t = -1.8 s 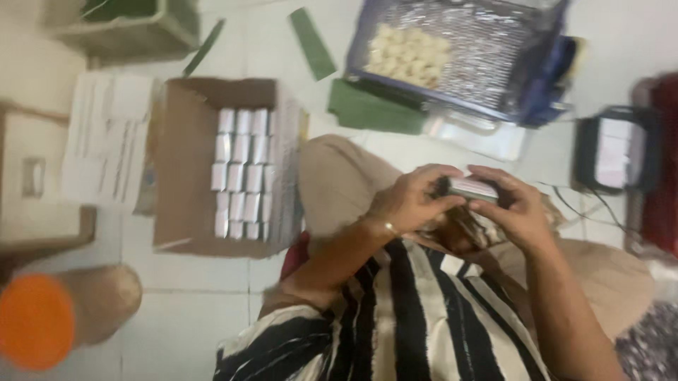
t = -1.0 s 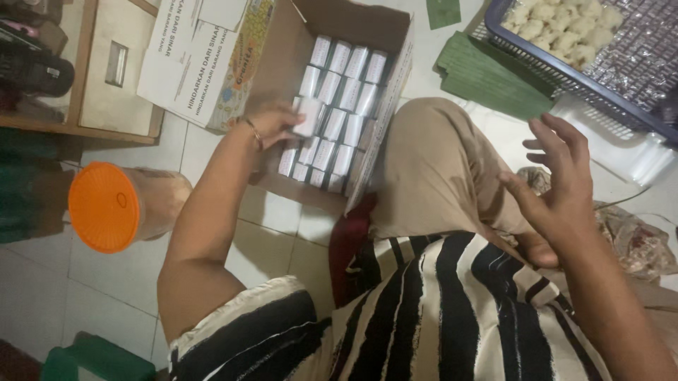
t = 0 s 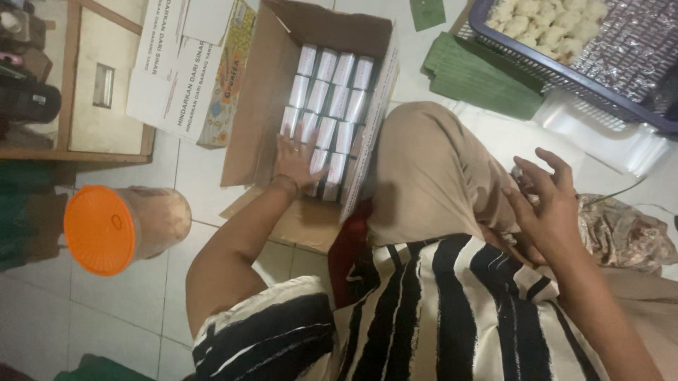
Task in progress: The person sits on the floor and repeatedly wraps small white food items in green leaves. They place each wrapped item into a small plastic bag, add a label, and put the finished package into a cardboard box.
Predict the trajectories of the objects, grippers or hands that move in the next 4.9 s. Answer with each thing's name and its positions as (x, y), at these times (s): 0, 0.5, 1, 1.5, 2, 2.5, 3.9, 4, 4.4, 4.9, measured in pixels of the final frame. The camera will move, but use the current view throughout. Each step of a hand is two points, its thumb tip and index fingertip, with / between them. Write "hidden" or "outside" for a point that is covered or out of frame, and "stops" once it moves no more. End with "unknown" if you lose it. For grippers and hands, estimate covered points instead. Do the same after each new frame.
clear plastic sheet: hidden hidden hidden hidden (555, 156) (566, 166) (554, 29) (557, 22) (573, 30) (603, 44)
small white food piece: hidden hidden hidden (563, 60) (563, 60) (563, 60) hidden hidden (586, 47) (616, 54)
beige patterned cloth: (614, 233) (614, 233) (628, 240) (628, 240) (594, 239) (616, 231) stops
left hand: (327, 166)/(312, 127) (334, 169)/(330, 125) (490, 135)/(514, 122) (563, 184)/(557, 169) (555, 173)/(544, 156) (560, 175)/(535, 169) (564, 53)/(554, 52) (567, 61)/(550, 54) (567, 79)/(547, 61) (616, 41)/(617, 41)
right hand: (506, 190)/(517, 161) (636, 185)/(644, 171) (570, 219)/(575, 206) (525, 249)/(535, 244) (493, 271)/(485, 255) (592, 149)/(579, 154) (579, 152)/(577, 152) (580, 152)/(577, 152) (587, 148)/(583, 148) (600, 147)/(594, 144)

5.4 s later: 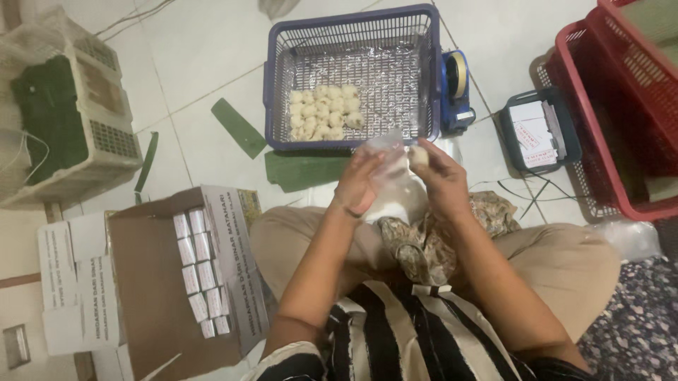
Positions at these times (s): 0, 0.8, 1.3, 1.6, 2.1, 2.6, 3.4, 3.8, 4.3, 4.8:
green leaf wrapper: hidden hidden hidden hidden hidden (321, 166) (346, 210) (388, 199) (392, 224) (393, 257)
clear plastic sheet: (386, 159) (368, 191) (369, 177) (376, 181) (367, 179) (390, 179) (365, 200) (375, 212) hidden hidden
small white food piece: (417, 157) (378, 185) (346, 208) (358, 204) (365, 192) (388, 182) (360, 202) (371, 217) hidden hidden
left hand: (383, 156)/(386, 144) (362, 203)/(374, 167) (370, 205)/(342, 171) (377, 200)/(374, 177) (354, 186)/(373, 173) (298, 183)/(281, 159) (324, 180)/(358, 182) (335, 196)/(382, 179) (394, 224)/(391, 202) (405, 257)/(408, 234)
right hand: (416, 162)/(420, 137) (389, 224)/(373, 207) (372, 231)/(382, 190) (372, 219)/(373, 193) (380, 213)/(375, 192) (399, 188)/(396, 175) (376, 204)/(371, 187) (388, 216)/(391, 202) (406, 221)/(404, 210) (404, 255)/(409, 243)

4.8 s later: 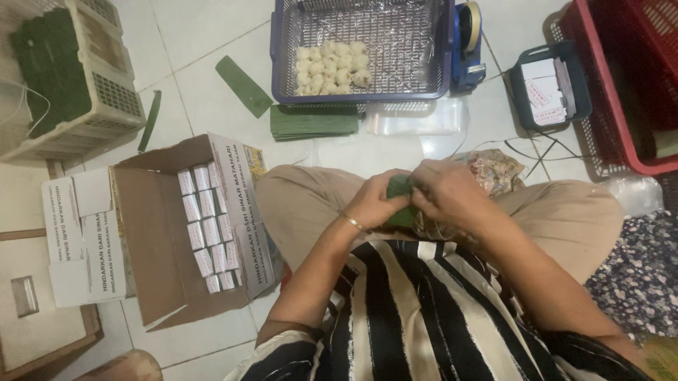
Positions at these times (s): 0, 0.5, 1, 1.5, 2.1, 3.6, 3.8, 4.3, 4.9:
green leaf wrapper: (400, 199) (359, 165) (403, 137) (407, 150) (427, 120) (400, 138) (397, 144) stops
white label with red print: hidden hidden hidden hidden hidden (546, 96) (546, 96) (554, 77) (560, 75)
left hand: (412, 200)/(416, 179) (355, 159)/(352, 151) (403, 159)/(398, 128) (401, 148)/(397, 135) (381, 106)/(368, 115) (403, 139)/(396, 117) (406, 147)/(395, 127) (396, 146)/(387, 128) (401, 142)/(389, 122)
right hand: (412, 195)/(418, 184) (614, 171)/(639, 163) (397, 172)/(405, 129) (413, 157)/(420, 138) (425, 111)/(436, 97) (422, 134)/(418, 133) (415, 149)/(416, 138) (540, 86)/(540, 83) (554, 75)/(559, 71)

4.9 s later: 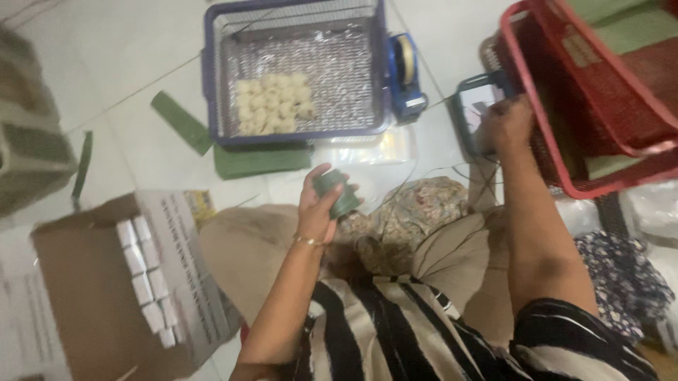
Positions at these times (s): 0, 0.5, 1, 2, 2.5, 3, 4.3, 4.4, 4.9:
green leaf wrapper: (336, 193) (317, 202) (305, 212) (346, 190) (355, 193) (356, 185) (343, 223) (352, 223) (317, 234)
white label with red print: (488, 114) (321, 238) (280, 247) (329, 178) hidden hidden (307, 254) (318, 255) (265, 273)
left hand: (341, 187)/(328, 166) (323, 199)/(311, 168) (314, 211)/(295, 175) (341, 184)/(340, 174) (338, 180)/(342, 181) (346, 185)/(338, 179) (346, 232)/(340, 199) (354, 233)/(341, 202) (322, 246)/(308, 208)
right hand: (488, 105)/(492, 100) (354, 217)/(351, 195) (325, 211)/(321, 200) (362, 188)/(349, 163) (413, 95)/(413, 96) (413, 119)/(416, 118) (372, 222)/(370, 173) (359, 213)/(361, 158) (330, 254)/(316, 214)

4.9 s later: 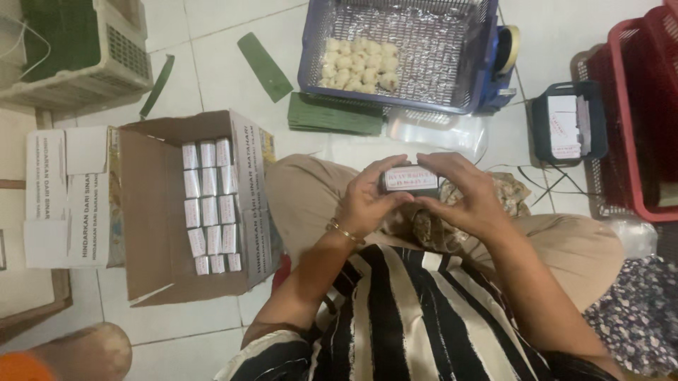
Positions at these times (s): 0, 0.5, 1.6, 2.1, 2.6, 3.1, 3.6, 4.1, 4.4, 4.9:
green leaf wrapper: (410, 182) (363, 195) (265, 254) (265, 253) (271, 247) hidden hidden hidden hidden hidden
white label with red print: (410, 179) (361, 193) hidden hidden hidden hidden hidden hidden hidden hidden
left hand: (409, 196)/(404, 156) (351, 199)/(356, 183) (269, 268)/(265, 263) (267, 264)/(267, 259) (267, 253)/(269, 248) (267, 248)/(268, 227) (249, 150)/(248, 142) (425, 170)/(424, 164) (419, 170)/(411, 168) (419, 158)/(414, 157)
right hand: (419, 203)/(420, 160) (394, 226)/(381, 181) (387, 188)/(384, 153) (400, 180)/(399, 148) (386, 170)/(388, 142) (383, 180)/(379, 153) (423, 172)/(423, 147) (435, 170)/(438, 154) (435, 168)/(440, 152) (420, 168)/(421, 147)

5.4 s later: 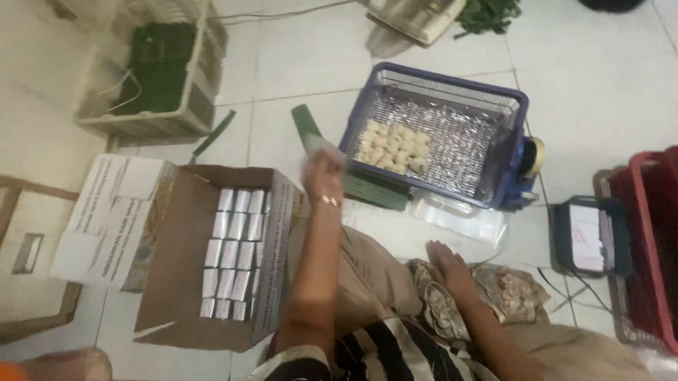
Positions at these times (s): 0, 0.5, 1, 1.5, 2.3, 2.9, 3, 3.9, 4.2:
clear plastic sheet: (323, 151) (400, 152) (407, 152) (439, 165) (460, 226) (430, 262) (433, 257) (424, 239) (437, 247)
small white food piece: hidden hidden (420, 174) (448, 169) (453, 242) (425, 261) (425, 260) (427, 249) (440, 253)
left hand: (325, 151)/(321, 151) (425, 166)/(425, 163) (430, 178)/(428, 168) (455, 158)/(453, 159) (435, 231)/(434, 188) (432, 270)/(423, 237) (438, 281)/(434, 250) (424, 242)/(435, 237) (393, 213)/(396, 210)
right hand: (420, 261)/(424, 233) (428, 262)/(432, 238) (429, 261)/(435, 240) (453, 248)/(451, 244) (438, 251)/(445, 231) (422, 275)/(436, 243) (428, 255)/(434, 253) (427, 266)/(438, 244) (454, 251)/(444, 242)

